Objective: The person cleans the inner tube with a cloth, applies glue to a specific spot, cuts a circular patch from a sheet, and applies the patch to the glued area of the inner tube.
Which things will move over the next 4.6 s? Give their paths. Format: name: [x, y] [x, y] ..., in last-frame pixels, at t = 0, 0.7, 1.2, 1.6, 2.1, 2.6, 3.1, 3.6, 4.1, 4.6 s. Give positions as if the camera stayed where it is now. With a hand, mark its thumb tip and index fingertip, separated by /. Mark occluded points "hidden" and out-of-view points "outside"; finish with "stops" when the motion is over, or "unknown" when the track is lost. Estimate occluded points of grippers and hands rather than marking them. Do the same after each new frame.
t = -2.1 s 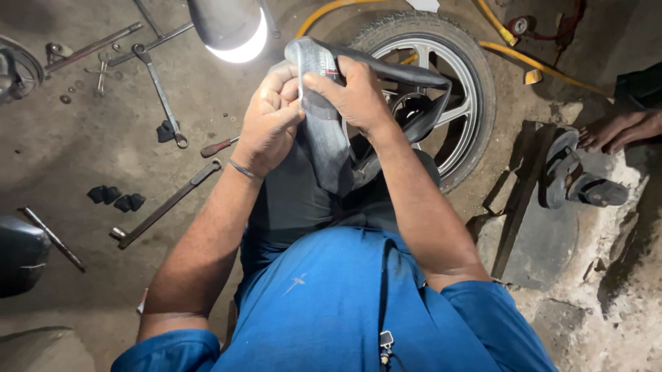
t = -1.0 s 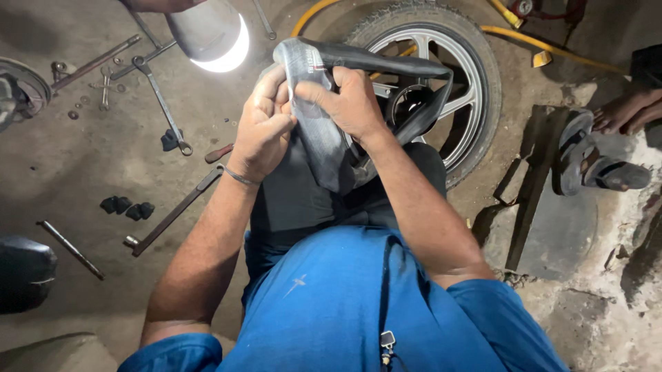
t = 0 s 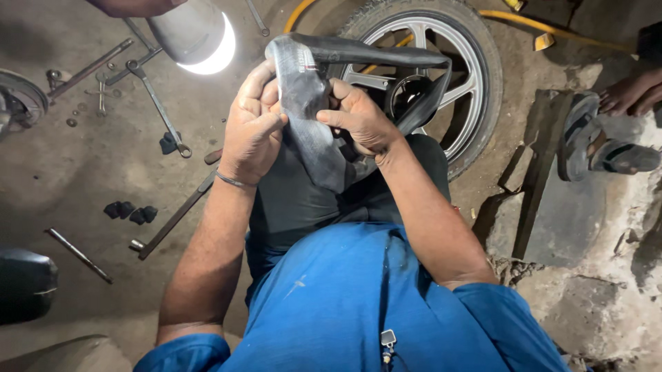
grey rubber inner tube: [312, 122] [268, 153] [308, 145] [316, 142] [309, 83] stops
red and yellow glue tube: hidden hidden hidden [520, 176] [469, 187] [467, 169] [499, 177] [507, 184] [523, 198] [507, 257]
left hand: [284, 118]/[282, 57] [292, 124]/[277, 69] [268, 100]/[261, 74] [413, 175]/[422, 145] [474, 201]/[490, 176] [486, 188]/[488, 165] [517, 198]/[518, 185] [533, 212]/[570, 168] [547, 227]/[620, 168] [506, 195]/[533, 165]
right hand: [321, 117]/[310, 94] [488, 155]/[492, 151] [518, 207]/[523, 219] [522, 177]/[535, 174] [494, 184]/[489, 180] [498, 176]/[498, 166] [557, 187]/[575, 165] [558, 192]/[550, 184] [566, 217]/[563, 214] [540, 254]/[543, 262]

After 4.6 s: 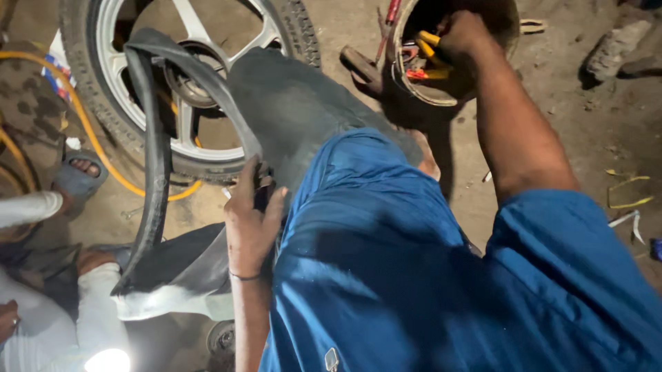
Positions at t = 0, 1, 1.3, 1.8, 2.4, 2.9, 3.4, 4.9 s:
black patch sheet with white print: hidden [236, 196] [216, 250] [177, 305] [124, 341] [144, 309] [141, 278] [127, 296]
red-handled scissors: hidden hidden hidden hidden hidden hidden [179, 309] [204, 281]
left hand: [282, 189]/[253, 156] [243, 201]/[242, 189] [223, 249]/[201, 242] [179, 308]/[168, 298] [127, 347]/[120, 330] [145, 312]/[147, 300] [145, 289]/[144, 273] [151, 301]/[143, 291]
right hand: [430, 35]/[445, 25] [331, 123]/[331, 114] [398, 99]/[402, 97] [371, 145]/[373, 142] [375, 138]/[371, 124] [401, 96]/[395, 96] [233, 309]/[224, 323] [226, 311]/[217, 281]

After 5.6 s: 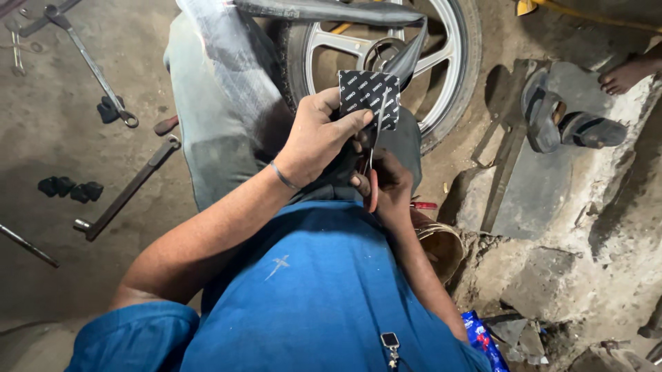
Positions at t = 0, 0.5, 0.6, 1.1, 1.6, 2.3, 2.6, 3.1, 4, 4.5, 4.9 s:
black patch sheet with white print: [369, 99] [369, 105] [370, 104] [376, 105] [380, 109] [386, 112] [387, 116] [388, 118] [393, 121] [393, 125] [386, 130]
red-handled scissors: [373, 153] [372, 150] [373, 149] [376, 151] [379, 153] [383, 151] [383, 152] [384, 151] [392, 147] stops
left hand: [370, 113]/[371, 114] [371, 117]/[372, 118] [371, 117]/[372, 119] [376, 118]/[375, 122] [380, 122]/[379, 126] [384, 128]/[381, 132] [386, 132]/[383, 135] [388, 124]/[387, 126] [393, 131]/[390, 130] [394, 126]/[390, 123] [389, 134]/[384, 128]
right hand: [352, 177]/[360, 154] [347, 176]/[360, 149] [347, 176]/[361, 146] [352, 176]/[365, 152] [352, 177]/[368, 149] [354, 177]/[369, 153] [353, 174]/[370, 152] [354, 174]/[372, 151] [363, 168]/[377, 146] [362, 169]/[376, 144] [361, 170]/[375, 140]

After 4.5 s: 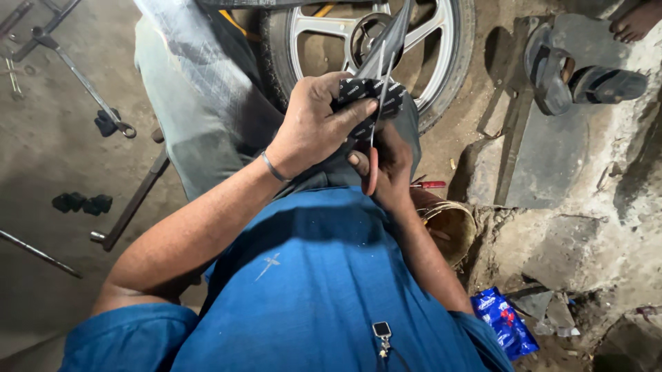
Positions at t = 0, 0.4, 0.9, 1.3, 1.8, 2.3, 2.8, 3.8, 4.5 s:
black patch sheet with white print: [371, 103] [366, 109] [367, 92] [364, 95] [350, 95] [351, 97] [354, 100] [358, 108] [362, 109]
red-handled scissors: [375, 126] [372, 126] [380, 121] [363, 133] stops
left hand: [372, 104]/[369, 101] [369, 113]/[364, 107] [361, 106]/[357, 101] [351, 96]/[347, 95] [342, 90]/[334, 95] [349, 96]/[335, 106] [355, 101]/[344, 106] [352, 105]/[349, 109] [356, 102]/[345, 101]
right hand: [348, 153]/[359, 125] [347, 155]/[358, 121] [354, 151]/[365, 131] [342, 166]/[348, 142] [337, 162]/[342, 141] stops

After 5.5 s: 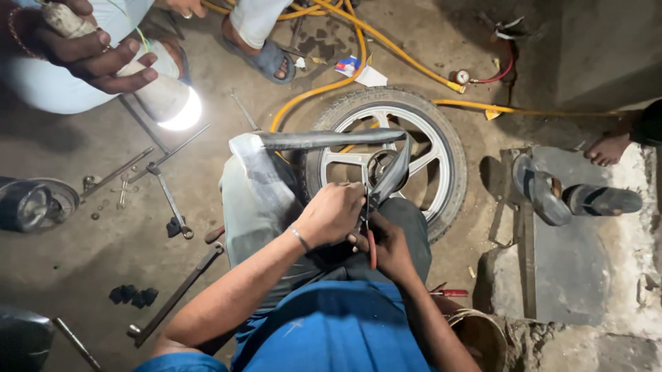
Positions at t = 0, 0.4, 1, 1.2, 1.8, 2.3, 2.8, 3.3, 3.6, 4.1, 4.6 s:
black patch sheet with white print: [363, 210] [366, 218] [363, 225] [360, 226] [355, 217] [387, 225] [379, 187] [390, 189] [399, 195] [403, 202] [405, 203]
red-handled scissors: [368, 219] [371, 228] [368, 227] [367, 224] [376, 233] [475, 278] [491, 339] [470, 244] [423, 223] [417, 221] [417, 220]
left hand: [364, 203]/[357, 205] [366, 207]/[357, 210] [365, 213]/[353, 216] [365, 214]/[354, 216] [358, 207]/[353, 206] [390, 219]/[391, 218] [386, 193]/[381, 190] [396, 188]/[396, 185] [407, 197]/[411, 195] [411, 204]/[412, 204] [412, 205]/[412, 205]
right hand: [352, 239]/[356, 226] [352, 243]/[355, 229] [350, 244]/[364, 238] [349, 245]/[359, 236] [362, 250]/[376, 236] [473, 277]/[482, 270] [486, 332]/[493, 336] [443, 247]/[459, 229] [404, 230]/[424, 212] [405, 229]/[422, 212] [398, 231]/[418, 214]

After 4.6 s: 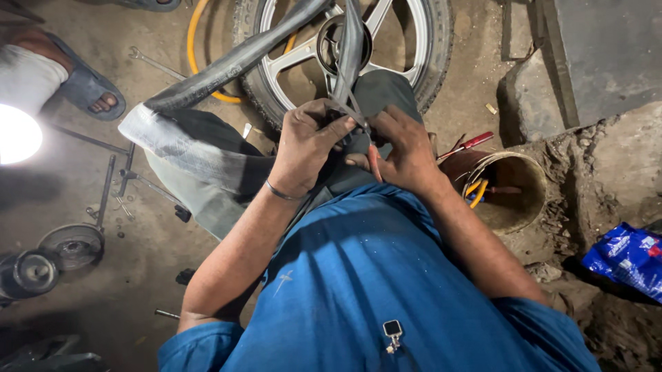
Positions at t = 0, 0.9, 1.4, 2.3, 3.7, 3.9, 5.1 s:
black patch sheet with white print: [343, 122] [338, 114] [337, 116] [336, 114] [332, 110] [335, 113] [340, 128]
left hand: [352, 121]/[353, 121] [352, 123]/[351, 105] [351, 126]/[349, 108] [349, 121]/[344, 94] [347, 119]/[337, 95] [347, 123]/[338, 99] [351, 129]/[345, 112]
right hand: [353, 156]/[368, 127] [344, 156]/[368, 129] [345, 157]/[371, 138] [343, 163]/[366, 135] [340, 165]/[362, 134] [335, 161]/[358, 130] [341, 160]/[364, 145]

